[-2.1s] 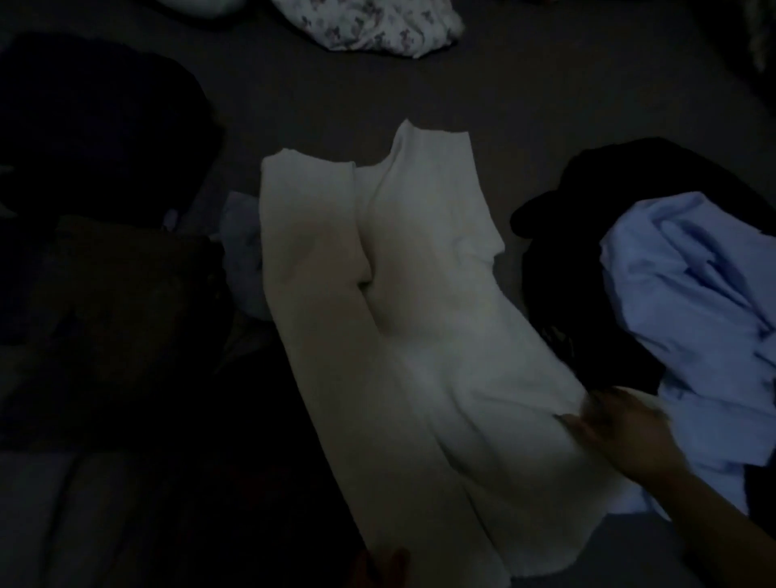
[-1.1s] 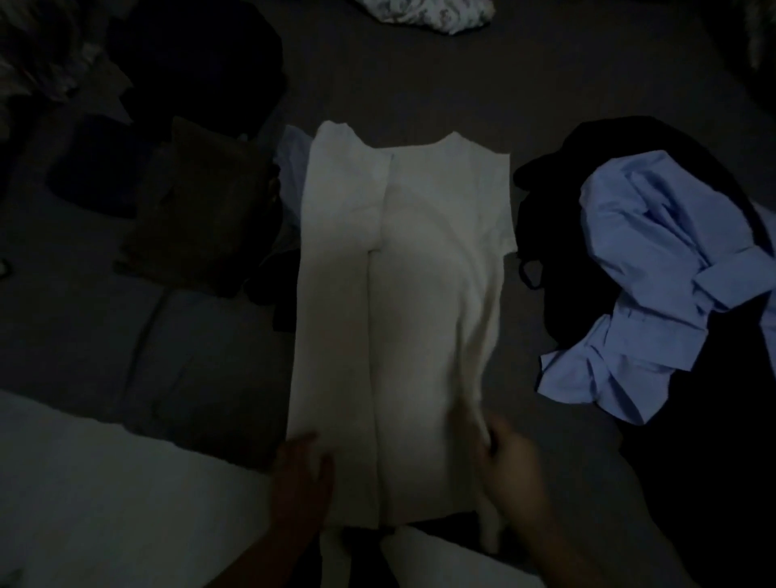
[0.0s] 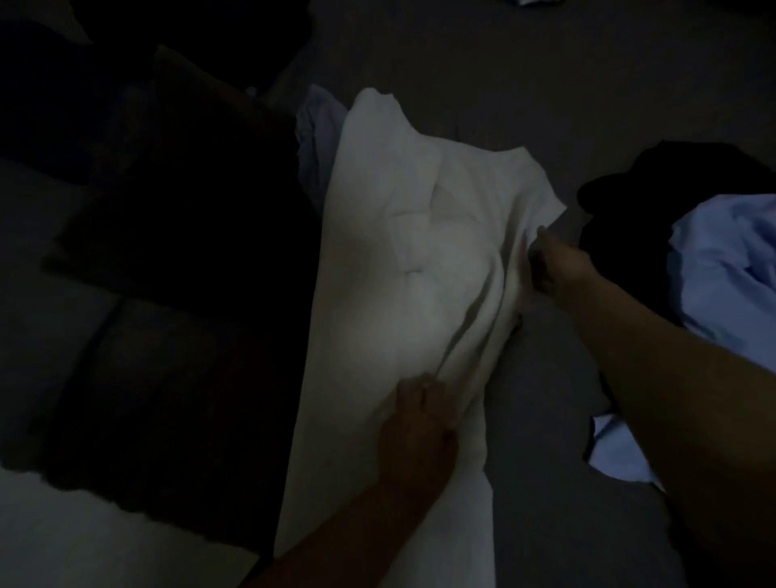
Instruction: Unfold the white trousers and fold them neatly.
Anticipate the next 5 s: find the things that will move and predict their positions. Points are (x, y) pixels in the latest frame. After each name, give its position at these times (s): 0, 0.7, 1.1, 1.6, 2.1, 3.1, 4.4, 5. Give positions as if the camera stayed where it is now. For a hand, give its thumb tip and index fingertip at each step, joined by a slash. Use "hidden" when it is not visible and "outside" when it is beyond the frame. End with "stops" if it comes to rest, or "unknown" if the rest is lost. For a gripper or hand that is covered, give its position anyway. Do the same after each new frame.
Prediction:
white garment: (406, 339) (413, 305) (409, 315) (397, 309) (421, 285) (406, 462) outside outside
left hand: (448, 435)/(441, 379) (381, 349)/(376, 358) (403, 293)/(389, 306) (367, 176)/(332, 167) (405, 109)/(375, 109) (352, 322)/(311, 265) outside (352, 572)/(273, 527)
right hand: (534, 226)/(520, 261) (390, 104)/(395, 120) (419, 188)/(427, 182) (469, 170)/(469, 179) (470, 144)/(474, 135) (465, 317)/(477, 286) outside (456, 562)/(475, 524)

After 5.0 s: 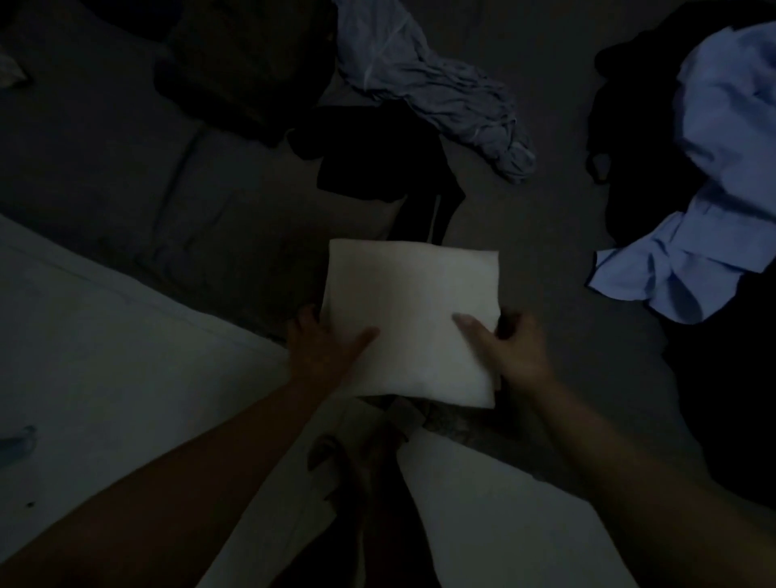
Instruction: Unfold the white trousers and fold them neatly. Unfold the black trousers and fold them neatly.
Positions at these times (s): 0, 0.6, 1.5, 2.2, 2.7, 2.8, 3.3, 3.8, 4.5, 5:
white garment: (412, 321) (400, 282) outside (36, 37) outside outside outside outside outside outside
folded navy garment with straps: (127, 15) (127, 15) (127, 15) (127, 15) outside outside outside (58, 78) outside outside
left hand: (379, 328)/(317, 314) (348, 273)/(342, 257) outside (35, 56)/(45, 51) outside outside outside (37, 50)/(16, 34) outside (130, 16)/outside
right hand: (463, 319)/(482, 319) (431, 287)/(442, 270) outside (132, 117)/(151, 107) outside outside outside (85, 98)/(93, 140) outside (118, 45)/(134, 3)

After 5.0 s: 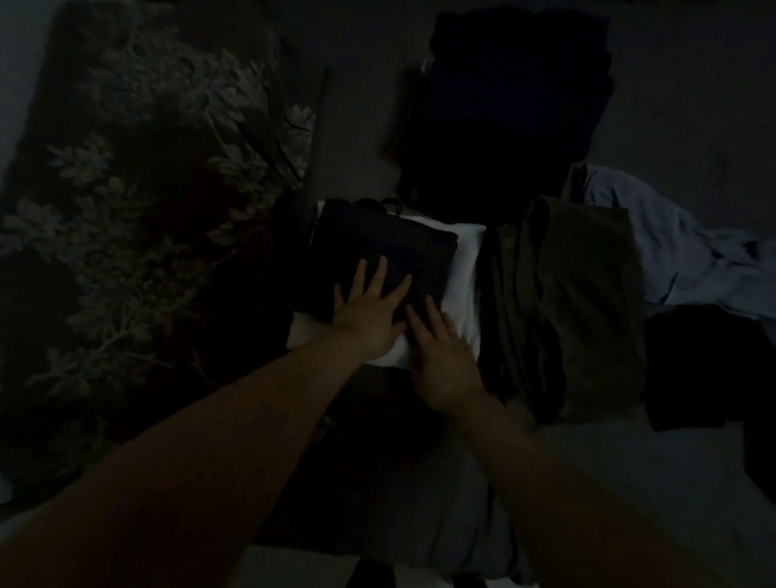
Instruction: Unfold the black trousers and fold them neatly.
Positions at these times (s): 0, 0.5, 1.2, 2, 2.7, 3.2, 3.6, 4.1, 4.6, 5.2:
white garment: (461, 291) (477, 368) stops
folded navy garment with straps: (378, 261) (393, 269) stops
black sleeveless garment: (709, 370) (709, 370) (687, 361) outside outside outside outside outside outside outside
left hand: (408, 316)/(409, 273) (437, 302)/(422, 259) (700, 448)/(711, 400) outside/(680, 574) outside outside outside unknown
right hand: (411, 354)/(408, 302) (491, 430)/(491, 391) (775, 476)/outside outside outside outside outside unknown

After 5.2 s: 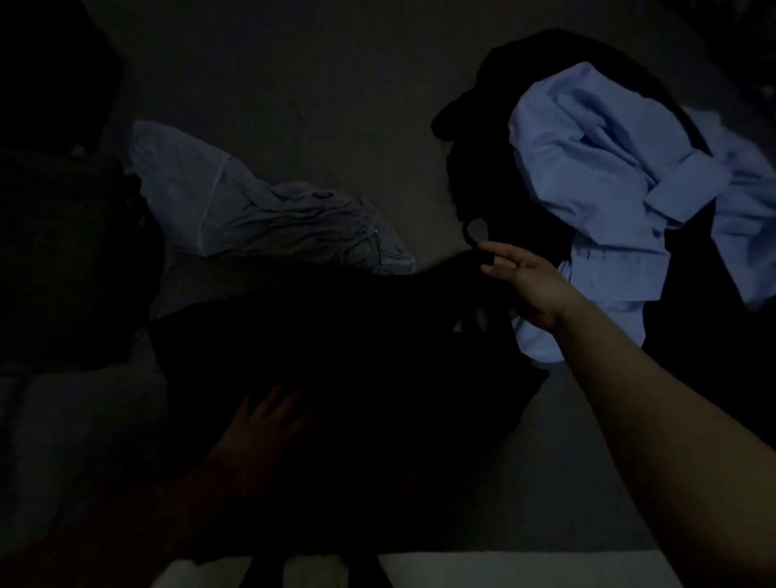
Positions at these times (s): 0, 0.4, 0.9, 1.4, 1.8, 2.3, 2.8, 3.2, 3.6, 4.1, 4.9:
black sleeveless garment: (346, 382) (342, 386) (316, 379) outside hidden hidden hidden hidden hidden (261, 402) (285, 369)
left hand: (297, 479)/(310, 403) (308, 481)/(314, 472) (409, 359)/(415, 379) (491, 374)/(482, 471) unknown
right hand: (482, 268)/(474, 244) (477, 322)/(479, 317) (441, 343)/(445, 336) (408, 478)/(402, 438) (650, 320)/(637, 369) unknown

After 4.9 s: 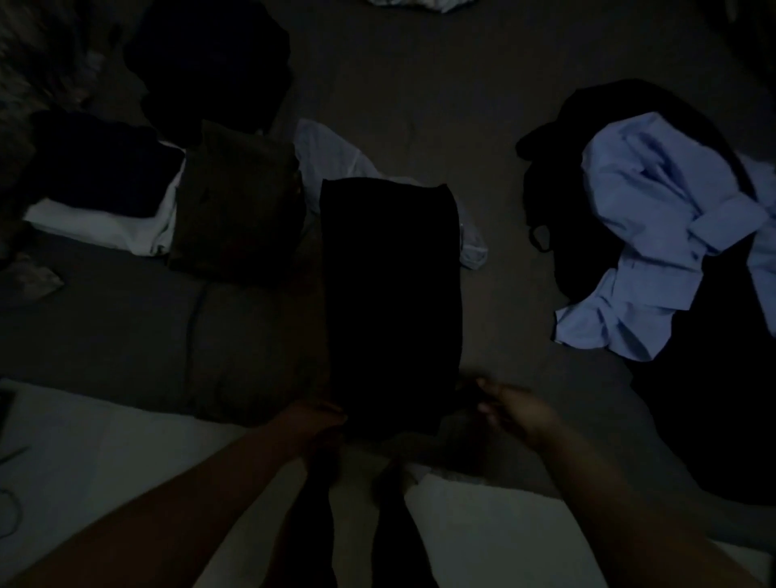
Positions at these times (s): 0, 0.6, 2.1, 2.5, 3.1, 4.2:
black sleeveless garment: (392, 306) (392, 277) hidden (406, 357) (409, 309) (370, 374)
left hand: (340, 424)/(344, 418) (358, 373)/(335, 359) unknown
right hand: (478, 384)/(477, 390) (438, 380)/(446, 368) unknown

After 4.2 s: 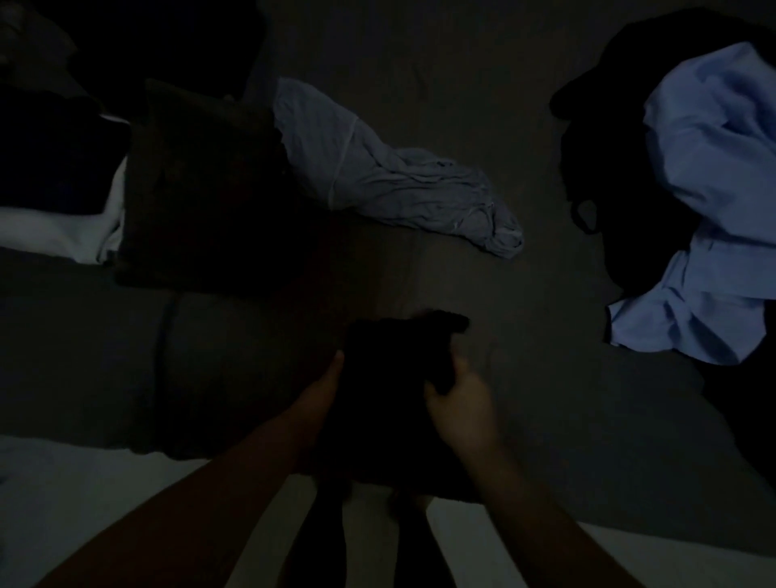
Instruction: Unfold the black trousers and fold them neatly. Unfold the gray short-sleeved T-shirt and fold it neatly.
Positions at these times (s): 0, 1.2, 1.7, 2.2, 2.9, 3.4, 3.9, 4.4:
black sleeveless garment: (388, 400) (84, 202) (45, 165) (21, 147) (62, 162) stops
gray T-shirt: (388, 178) (388, 178) (388, 178) (388, 178) (375, 183) (432, 297) (427, 292) (417, 335)
left hand: (348, 352)/(366, 375) outside (37, 200)/(28, 191) (61, 180)/(33, 166) (377, 307)/(359, 298) (407, 287)/(381, 282) (373, 310)/(362, 311) (359, 330)/(360, 321)
right hand: (430, 375)/(442, 338) (33, 140)/(33, 106) (59, 165)/(41, 105) (120, 151)/(133, 118) (452, 262)/(462, 246) (492, 388)/(510, 375) (501, 242)/(493, 257) (378, 394)/(372, 380)

